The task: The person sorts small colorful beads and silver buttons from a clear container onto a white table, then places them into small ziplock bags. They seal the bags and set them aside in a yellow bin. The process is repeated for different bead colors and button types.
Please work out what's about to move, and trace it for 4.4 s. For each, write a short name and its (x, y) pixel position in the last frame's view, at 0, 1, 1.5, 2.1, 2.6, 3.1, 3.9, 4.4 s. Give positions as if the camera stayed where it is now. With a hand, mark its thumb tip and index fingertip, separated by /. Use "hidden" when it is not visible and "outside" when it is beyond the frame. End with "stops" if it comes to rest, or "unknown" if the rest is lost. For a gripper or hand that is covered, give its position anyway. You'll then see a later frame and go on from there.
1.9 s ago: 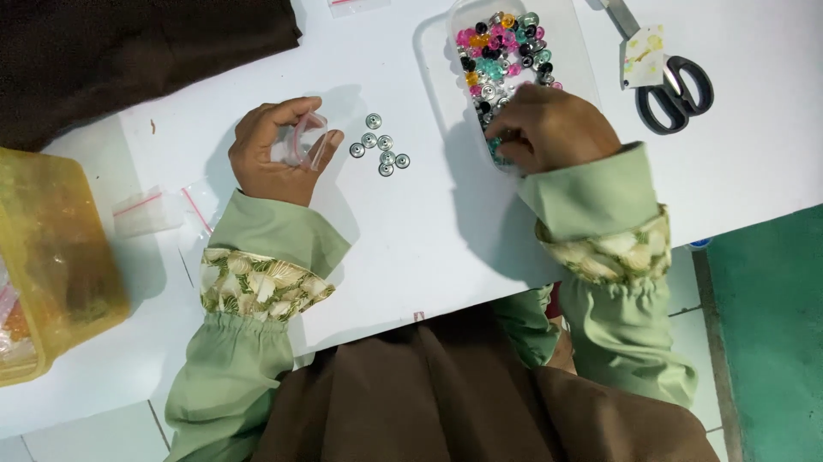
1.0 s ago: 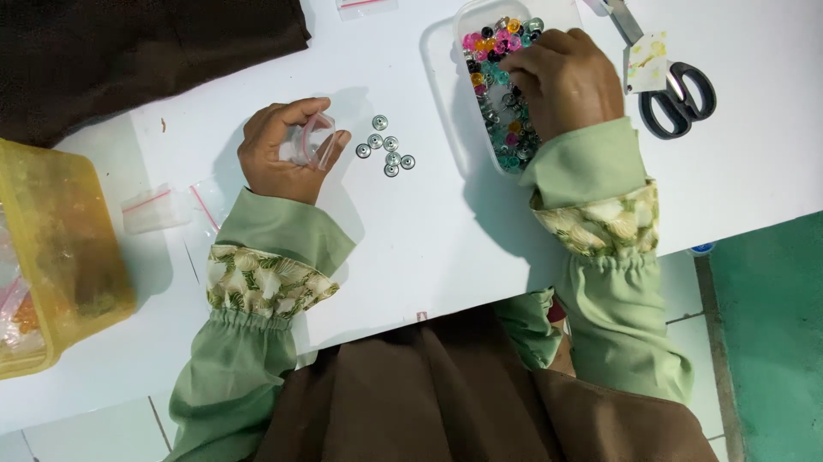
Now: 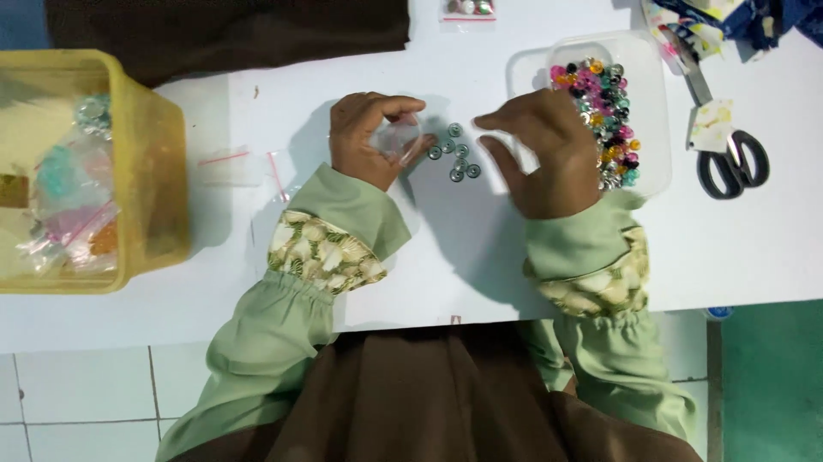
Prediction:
left hand: (438, 134)/(419, 110) (430, 142)/(417, 104) (425, 142)/(415, 106) (418, 133)/(398, 91) (427, 142)/(409, 97) stops
right hand: (480, 130)/(481, 118) (400, 152)/(393, 146) (410, 153)/(400, 131) (449, 159)/(434, 127) (450, 148)/(440, 150) (458, 127)/(455, 126) (450, 170)/(444, 168) (452, 139)/(444, 143)

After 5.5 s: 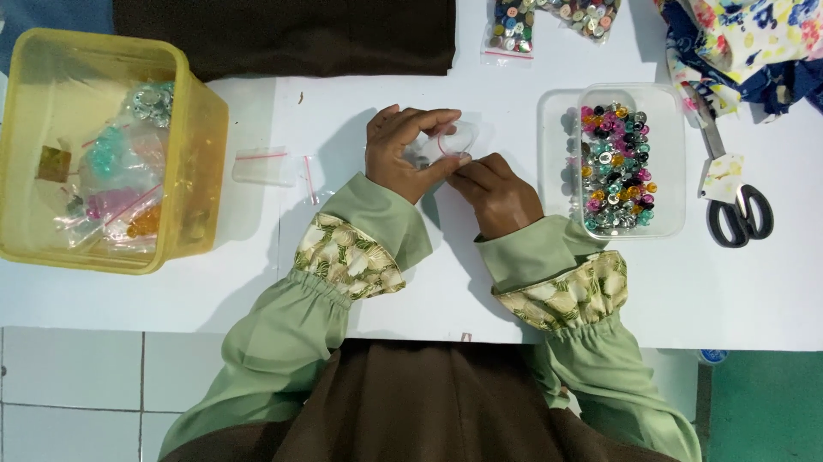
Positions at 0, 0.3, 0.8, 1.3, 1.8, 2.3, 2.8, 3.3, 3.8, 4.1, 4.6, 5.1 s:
small clear ziplock bag with red seal: (444, 141) (446, 143) (446, 145) (446, 144) (449, 145) (455, 163) (453, 164) (438, 139) (440, 141) (446, 138) (456, 160) (462, 156)
silver button: (491, 187) (491, 187) (491, 187) (491, 187) (488, 172) (485, 158) (476, 164) hidden hidden hidden hidden hidden
silver button: (483, 198) (483, 198) (483, 198) (483, 198) (483, 198) (483, 198) (483, 198) (483, 199) (475, 190) (478, 190) (487, 162) hidden
left hand: (470, 159)/(456, 112) (473, 164)/(461, 115) (472, 162)/(463, 116) (474, 162)/(462, 116) (475, 165)/(466, 118) (482, 174)/(479, 135) (481, 173)/(481, 137) (447, 129)/(442, 103) (455, 134)/(448, 104) (460, 139)/(453, 107) (481, 171)/(478, 128) (485, 181)/(475, 120)
right hand: (460, 178)/(451, 176) (471, 171)/(466, 172) (483, 173)/(472, 173) (512, 159)/(493, 153) (492, 176)/(485, 176) (502, 156)/(485, 159) (487, 159)/(481, 156) (484, 207)/(476, 189) (482, 187)/(477, 177) (487, 182)/(482, 181) (501, 154)/(495, 155) (488, 162)/(486, 161)

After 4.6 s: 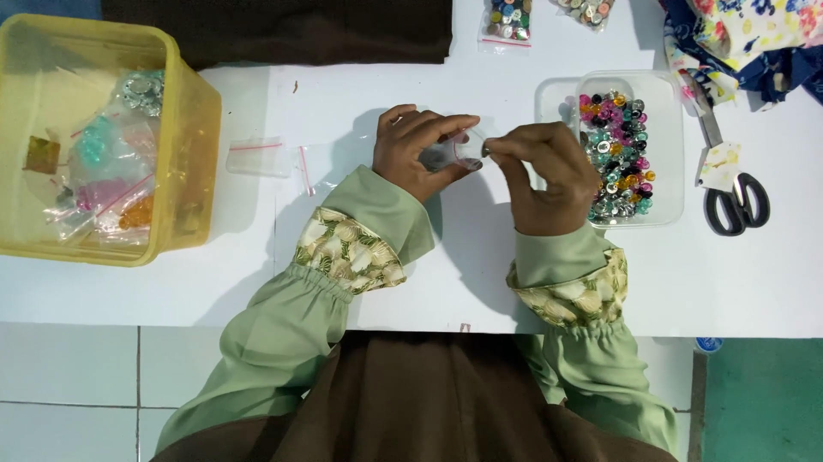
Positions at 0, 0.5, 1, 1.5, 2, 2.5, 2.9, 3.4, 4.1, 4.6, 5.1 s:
small clear ziplock bag with red seal: (453, 149) (459, 144) (483, 144) (473, 160) (472, 158) (477, 166) (474, 173) (478, 173) (490, 175) (488, 141) (477, 124)
left hand: (478, 160)/(475, 116) (483, 169)/(472, 107) (484, 170)/(472, 153) (469, 148)/(471, 136) (467, 144)/(466, 143) (474, 152)/(475, 152) (479, 164)/(477, 158) (468, 154)/(468, 150) (470, 153)/(472, 151) (456, 138)/(468, 116) (460, 149)/(458, 113)
right hand: (498, 141)/(493, 141) (485, 150)/(484, 148) (522, 146)/(539, 127) (493, 159)/(507, 139) (497, 152)/(495, 146) (495, 157)/(493, 157) (489, 162)/(489, 167) (498, 165)/(493, 165) (515, 165)/(509, 166) (497, 158)/(495, 156) (478, 162)/(484, 144)

